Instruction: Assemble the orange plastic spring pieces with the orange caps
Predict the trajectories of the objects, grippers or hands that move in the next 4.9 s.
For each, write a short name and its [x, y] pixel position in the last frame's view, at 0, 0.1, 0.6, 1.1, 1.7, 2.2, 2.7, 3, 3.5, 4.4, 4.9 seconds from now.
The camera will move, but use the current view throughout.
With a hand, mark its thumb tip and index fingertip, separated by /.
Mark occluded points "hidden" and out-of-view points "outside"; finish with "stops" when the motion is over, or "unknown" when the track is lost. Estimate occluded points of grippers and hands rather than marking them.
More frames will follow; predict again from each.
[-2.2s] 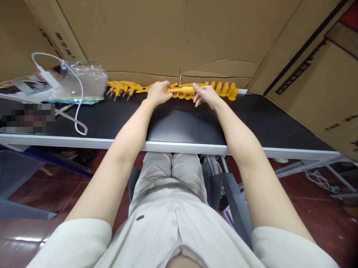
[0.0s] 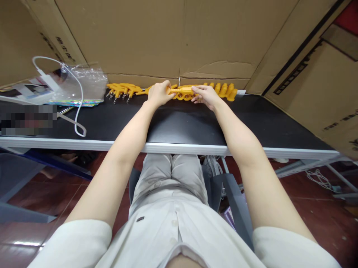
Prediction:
right hand: [186, 84]/[189, 90] [186, 84]/[189, 90] [187, 79]/[189, 91] [189, 78]/[191, 91] [188, 78]/[190, 92] [192, 81]/[191, 94] [190, 76]/[188, 94] [185, 82]/[188, 93] [187, 88]/[188, 92] [186, 85]/[189, 91] [185, 85]/[188, 91]

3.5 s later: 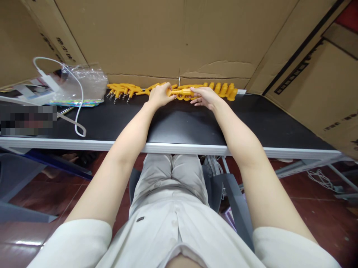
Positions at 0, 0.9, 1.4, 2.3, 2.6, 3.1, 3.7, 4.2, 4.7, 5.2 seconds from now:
orange T-handle corkscrew piece: [171, 92] [170, 92] [170, 92] [198, 81] [191, 82] [191, 84] [191, 84] [191, 84] hidden hidden
orange plastic cap: [187, 92] [186, 91] [186, 92] [205, 87] [198, 88] [197, 89] [197, 89] [197, 89] hidden hidden
orange plastic cap: [232, 93] [232, 93] [232, 93] [232, 93] [232, 93] [232, 93] [234, 92] [225, 77] [208, 82] [206, 81]
left hand: [174, 98]/[172, 90] [174, 97]/[171, 91] [173, 97]/[170, 91] [173, 101]/[172, 94] [173, 101]/[173, 96] [173, 102]/[174, 101] [174, 101]/[174, 103] [176, 102]/[176, 103] [171, 97]/[171, 98] [150, 96]/[143, 92]
right hand: [187, 88]/[189, 92] [186, 85]/[189, 91] [185, 85]/[188, 91] [199, 90]/[200, 82] [193, 92]/[193, 84] [206, 84]/[210, 77] [224, 100]/[225, 98] [210, 88]/[214, 82] [194, 96]/[200, 87] [195, 94]/[199, 88]

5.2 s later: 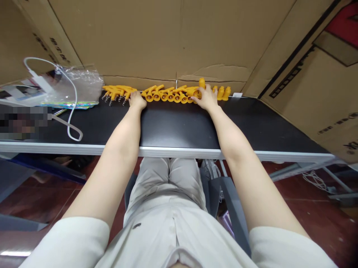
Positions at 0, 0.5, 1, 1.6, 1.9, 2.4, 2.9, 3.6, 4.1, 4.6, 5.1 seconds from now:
orange plastic cap: [202, 84] [203, 84] [207, 71] [181, 101] [180, 100] [182, 99] [182, 99] [181, 96] stops
orange T-handle corkscrew piece: [128, 92] [128, 93] [138, 90] [153, 85] [160, 88] [164, 94] stops
right hand: [191, 97]/[195, 90] [190, 95]/[196, 90] [196, 76]/[195, 75] [183, 107]/[181, 102] [180, 106]/[179, 101] [182, 105]/[181, 100] [182, 105]/[182, 98] [177, 87]/[185, 99] [179, 99]/[185, 95] [181, 80]/[184, 99] [181, 97]/[185, 92]

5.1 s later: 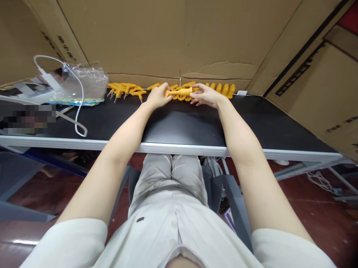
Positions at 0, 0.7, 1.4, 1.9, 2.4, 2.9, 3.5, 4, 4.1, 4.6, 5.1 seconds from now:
orange plastic cap: [186, 92] [185, 92] [185, 92] [185, 92] [186, 91] [187, 90] [207, 78] [190, 86] stops
orange T-handle corkscrew piece: [168, 93] [168, 93] [168, 93] [169, 93] [169, 93] [170, 92] [197, 71] [186, 81] [185, 82] [183, 83] hidden
left hand: [170, 98]/[169, 93] [170, 97]/[171, 92] [170, 97]/[170, 92] [170, 98]/[170, 93] [170, 98]/[170, 93] [172, 98]/[171, 91] [173, 98]/[174, 95] [173, 100]/[173, 103] stops
right hand: [185, 94]/[189, 90] [183, 86]/[191, 94] [183, 91]/[189, 92] [184, 80]/[188, 94] [185, 79]/[189, 93] [187, 81]/[188, 92] [207, 69]/[205, 73] [191, 91]/[190, 83] [189, 91]/[190, 83] [226, 96]/[231, 87] [223, 97]/[225, 95]

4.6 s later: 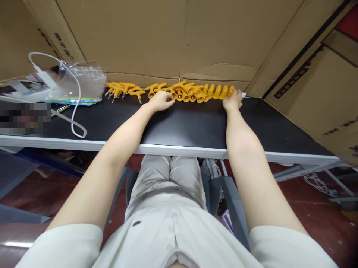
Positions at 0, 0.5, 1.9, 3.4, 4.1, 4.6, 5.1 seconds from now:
orange plastic cap: [230, 92] [230, 92] [219, 90] [187, 99] [187, 98] [188, 95] [189, 95]
orange T-handle corkscrew piece: [138, 94] [138, 94] [144, 107] [169, 98] [169, 97] [170, 94] [171, 94]
left hand: [172, 102]/[172, 105] [172, 102]/[172, 105] [155, 104]/[151, 102] [168, 101]/[169, 98] [170, 101]/[170, 97] [170, 99]/[170, 92] [173, 100]/[171, 90]
right hand: [225, 97]/[230, 89] [223, 99]/[225, 96] [208, 102]/[209, 93] [185, 106]/[187, 97] [182, 98]/[190, 98] [185, 79]/[188, 96] [189, 76]/[188, 98]

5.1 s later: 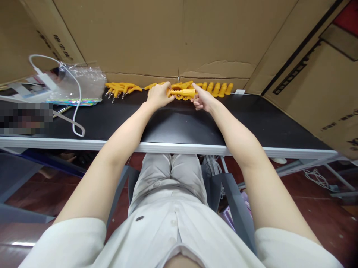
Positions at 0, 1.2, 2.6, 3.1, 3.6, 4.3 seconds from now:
orange plastic cap: [188, 93] [184, 92] [189, 67] [180, 86] stops
orange T-handle corkscrew piece: [170, 92] [167, 92] [177, 60] [175, 82] stops
left hand: [172, 99]/[170, 89] [170, 97]/[167, 90] [167, 95]/[169, 97] [170, 97]/[171, 100] [170, 99]/[171, 102] [171, 100]/[171, 104]
right hand: [187, 74]/[187, 96] [182, 84]/[189, 94] [178, 69]/[181, 63] [180, 93]/[177, 88] [179, 87]/[178, 82] [218, 98]/[217, 94]

